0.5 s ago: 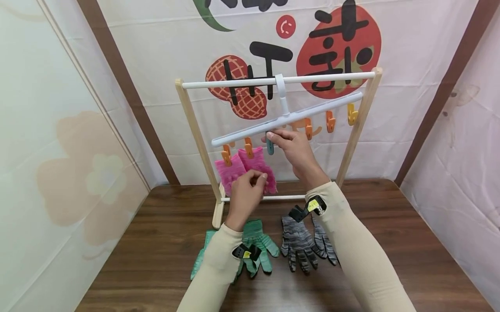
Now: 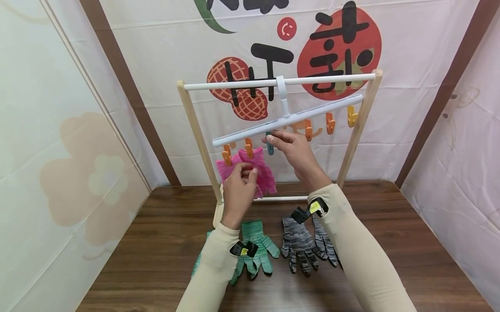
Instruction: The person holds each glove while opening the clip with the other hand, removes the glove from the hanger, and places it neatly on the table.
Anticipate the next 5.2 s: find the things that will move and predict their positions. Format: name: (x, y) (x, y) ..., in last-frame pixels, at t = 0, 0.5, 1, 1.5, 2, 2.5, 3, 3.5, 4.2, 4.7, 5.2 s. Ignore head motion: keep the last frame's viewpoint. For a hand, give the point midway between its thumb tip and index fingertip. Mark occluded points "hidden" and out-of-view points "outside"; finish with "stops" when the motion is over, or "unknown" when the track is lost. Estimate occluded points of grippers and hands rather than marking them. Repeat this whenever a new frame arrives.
left hand: (245, 167) (237, 163) (233, 161) (237, 164) (237, 166) (236, 165) (236, 165) (236, 167) (236, 165) (238, 165) (238, 169)
right hand: (257, 135) (258, 135) (259, 135) (259, 136) (260, 138) (268, 138) (253, 144) (245, 145) (238, 143) stops

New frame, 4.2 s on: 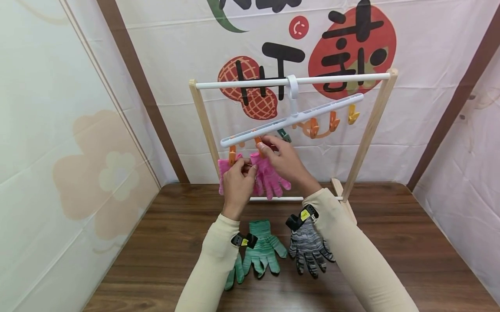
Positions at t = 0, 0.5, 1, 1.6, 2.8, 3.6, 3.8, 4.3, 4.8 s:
pink glove: (269, 175) (271, 175) (271, 179) (264, 201) (255, 276) (253, 295) (252, 298) stops
left hand: (245, 164) (247, 164) (247, 169) (243, 187) (237, 252) (235, 276) (234, 279) (233, 279) (220, 229)

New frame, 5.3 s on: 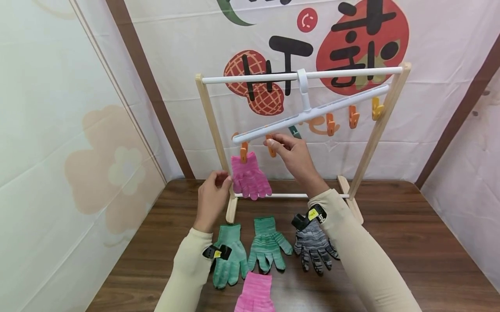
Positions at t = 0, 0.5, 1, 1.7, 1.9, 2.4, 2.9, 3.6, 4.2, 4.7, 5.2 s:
pink glove: (250, 177) (252, 175) (255, 178) (253, 180) (253, 181) (253, 182) (255, 183) (257, 200) (281, 245) (305, 281) (306, 291)
left hand: (220, 175) (226, 170) (226, 171) (225, 171) (225, 171) (227, 171) (227, 170) (236, 187) (261, 223) (288, 258) (289, 270)
right hand: (257, 140) (258, 140) (261, 145) (244, 152) (237, 151) (232, 150) stops

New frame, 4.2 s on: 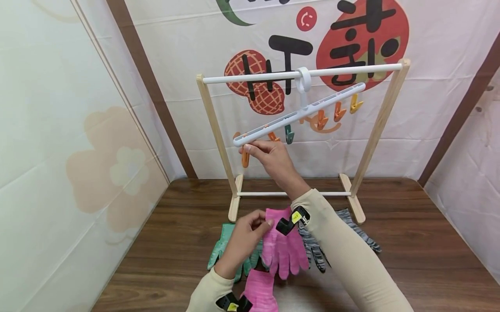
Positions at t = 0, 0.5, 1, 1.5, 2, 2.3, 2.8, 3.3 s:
pink glove: (284, 244) (308, 279) (308, 289) stops
left hand: (263, 223) (291, 257) (292, 269) (290, 271) (287, 271) (286, 271) (286, 268) (285, 265)

